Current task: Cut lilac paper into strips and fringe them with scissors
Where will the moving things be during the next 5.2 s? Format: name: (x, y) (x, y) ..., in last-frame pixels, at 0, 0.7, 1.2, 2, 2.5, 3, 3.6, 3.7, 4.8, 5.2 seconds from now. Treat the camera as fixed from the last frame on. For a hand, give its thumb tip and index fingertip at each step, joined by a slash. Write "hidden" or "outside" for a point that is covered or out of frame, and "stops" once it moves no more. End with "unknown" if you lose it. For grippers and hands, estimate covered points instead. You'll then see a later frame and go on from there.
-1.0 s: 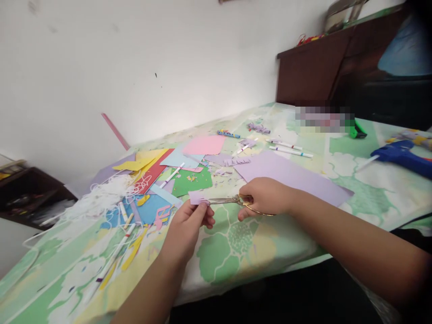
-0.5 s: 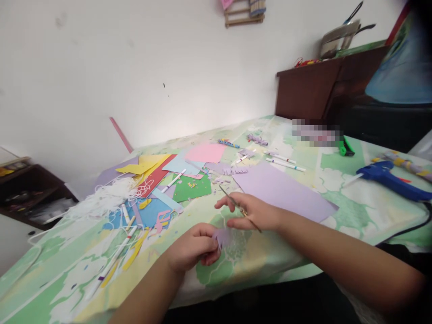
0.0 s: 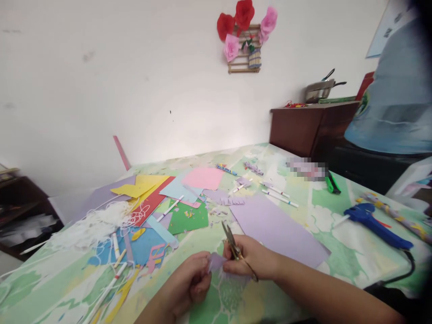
gold-handled scissors: (236, 252) (272, 213) (286, 220) outside outside (399, 267) (427, 275) outside outside outside
fringed lilac paper strip: (219, 264) (244, 195) stops
large lilac paper sheet: (277, 229) (277, 229) (278, 242) (320, 319) (313, 313) (297, 292) (315, 301) (304, 294) outside outside
left hand: (210, 261)/(208, 272) (239, 279)/(235, 273) (266, 256)/(255, 222) (268, 307)/(253, 269) (250, 271)/(239, 262) (228, 267)/(236, 257) outside outside outside outside
right hand: (225, 269)/(229, 260) (267, 221)/(278, 214) (281, 233)/(294, 223) outside outside (370, 254)/(351, 233) (391, 273)/(402, 283) (406, 317)/outside outside outside

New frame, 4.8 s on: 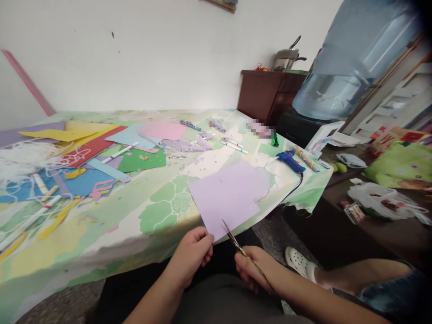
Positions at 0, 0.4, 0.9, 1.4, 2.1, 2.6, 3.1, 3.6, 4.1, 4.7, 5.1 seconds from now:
gold-handled scissors: (242, 251) (238, 250) (235, 251) (235, 251) (233, 251) (252, 256) (252, 236) (233, 206) (219, 184) (210, 189) (199, 188)
large lilac paper sheet: (228, 196) (231, 196) (233, 195) (231, 194) (228, 193) (219, 197) (209, 201) (214, 210) (209, 197) (195, 159) (190, 153)
left hand: (214, 236)/(211, 245) (215, 234)/(212, 244) (214, 229)/(212, 240) (219, 232)/(218, 242) (218, 232)/(216, 241) (191, 228)/(192, 235) (206, 222)/(220, 220) (185, 213)/(186, 230) (182, 186)/(185, 188) (174, 165)/(177, 164) (167, 160)/(169, 159)
right hand: (234, 251)/(239, 269) (232, 254)/(239, 271) (231, 259)/(237, 274) (230, 256)/(235, 272) (229, 255)/(234, 272) (255, 264)/(255, 279) (254, 245)/(254, 252) unknown

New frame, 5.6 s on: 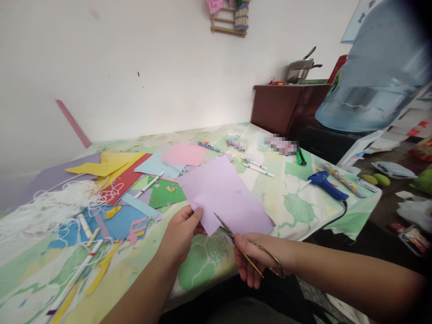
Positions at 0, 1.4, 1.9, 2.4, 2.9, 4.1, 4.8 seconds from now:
gold-handled scissors: (240, 242) (234, 240) (235, 234) (238, 241) (229, 238) (228, 246) (226, 247)
left hand: (205, 208)/(207, 212) (203, 209)/(202, 218) (205, 211)/(204, 220) (201, 210)/(201, 217) (207, 220)/(207, 234) (200, 220)/(195, 236) (195, 213)/(194, 224)
right hand: (235, 231)/(238, 267) (223, 245)/(236, 262) (229, 233)/(238, 258) (231, 238)/(239, 267) (224, 233)/(224, 262) (215, 256)/(223, 262) (213, 266)/(224, 266)

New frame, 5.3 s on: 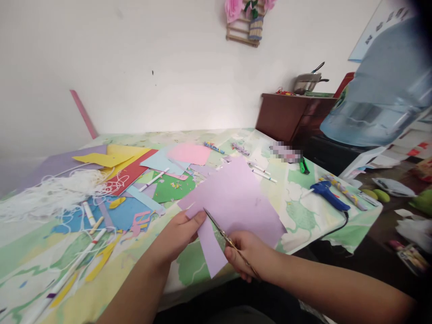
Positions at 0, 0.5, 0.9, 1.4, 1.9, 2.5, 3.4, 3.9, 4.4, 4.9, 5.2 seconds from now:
gold-handled scissors: (228, 240) (226, 239) (225, 239) (226, 254) (226, 249) (221, 242) (218, 245) (217, 244) (216, 240) (251, 197) (236, 200)
large lilac paper sheet: (234, 203) (224, 206) (225, 220) (224, 217) (227, 211) (229, 213) (226, 217) (226, 216) (227, 215) (228, 225) (221, 230)
left hand: (206, 213)/(207, 218) (202, 207)/(199, 216) (209, 215)/(210, 219) (199, 213)/(198, 216) (203, 214)/(196, 224) (207, 221)/(198, 236) (206, 230)/(199, 243) (205, 226)/(196, 242) (203, 223)/(195, 240) (196, 211)/(194, 219) (171, 198)/(172, 202)

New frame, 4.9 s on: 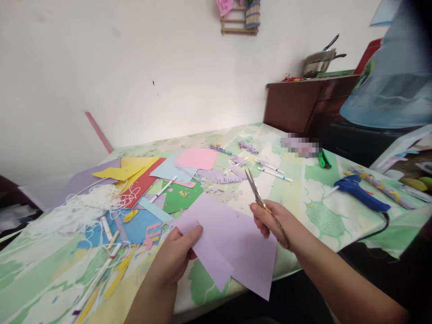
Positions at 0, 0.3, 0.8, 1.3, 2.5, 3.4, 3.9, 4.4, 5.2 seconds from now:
gold-handled scissors: (261, 205) (246, 206) (242, 211) (243, 209) (211, 208) (211, 212) (215, 213) (214, 214) (210, 214)
large lilac paper sheet: (236, 242) (231, 241) (233, 243) (230, 237) (291, 207) stops
plain lilac paper strip: hidden (178, 224) (179, 221) (170, 218) hidden (193, 227) (195, 225) (196, 224) (197, 235)
left hand: (202, 225)/(201, 233) (176, 212)/(177, 217) (177, 211)/(173, 215) (188, 214)/(184, 215) unknown
right hand: (252, 204)/(258, 221) (243, 217)/(253, 212) (248, 219)/(250, 219) (251, 218)/(250, 219) (200, 218)/(212, 217) (201, 225)/(214, 221) stops

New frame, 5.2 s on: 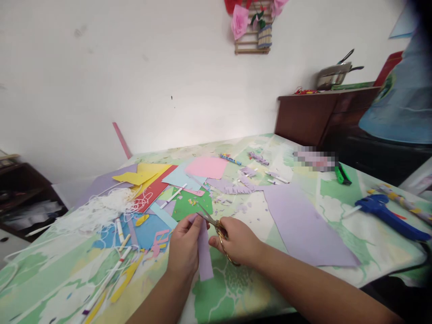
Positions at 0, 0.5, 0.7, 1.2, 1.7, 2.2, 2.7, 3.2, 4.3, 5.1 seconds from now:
gold-handled scissors: (217, 226) (217, 228) (217, 228) (216, 227) (215, 229) (215, 229) (214, 229) (225, 221) (228, 221) (223, 227)
plain lilac paper strip: (204, 248) (204, 223) (204, 225) (204, 225) (203, 224) (202, 225) (201, 226) (199, 241) (212, 231) (210, 233)
left hand: (202, 216)/(203, 216) (202, 217)/(199, 214) (203, 218)/(200, 215) (203, 218)/(200, 217) (203, 217)/(199, 217) (201, 218)/(198, 217) (201, 218)/(197, 216) (196, 216)/(196, 216) (216, 233)/(219, 219) (203, 221)/(204, 218)
right hand: (211, 240)/(221, 236) (208, 242)/(220, 235) (207, 242)/(219, 233) (208, 239)/(219, 237) (206, 239)/(217, 241) (204, 239)/(215, 241) (204, 240)/(215, 240) (213, 225)/(217, 232) (219, 228)/(218, 231) (214, 237)/(228, 235)

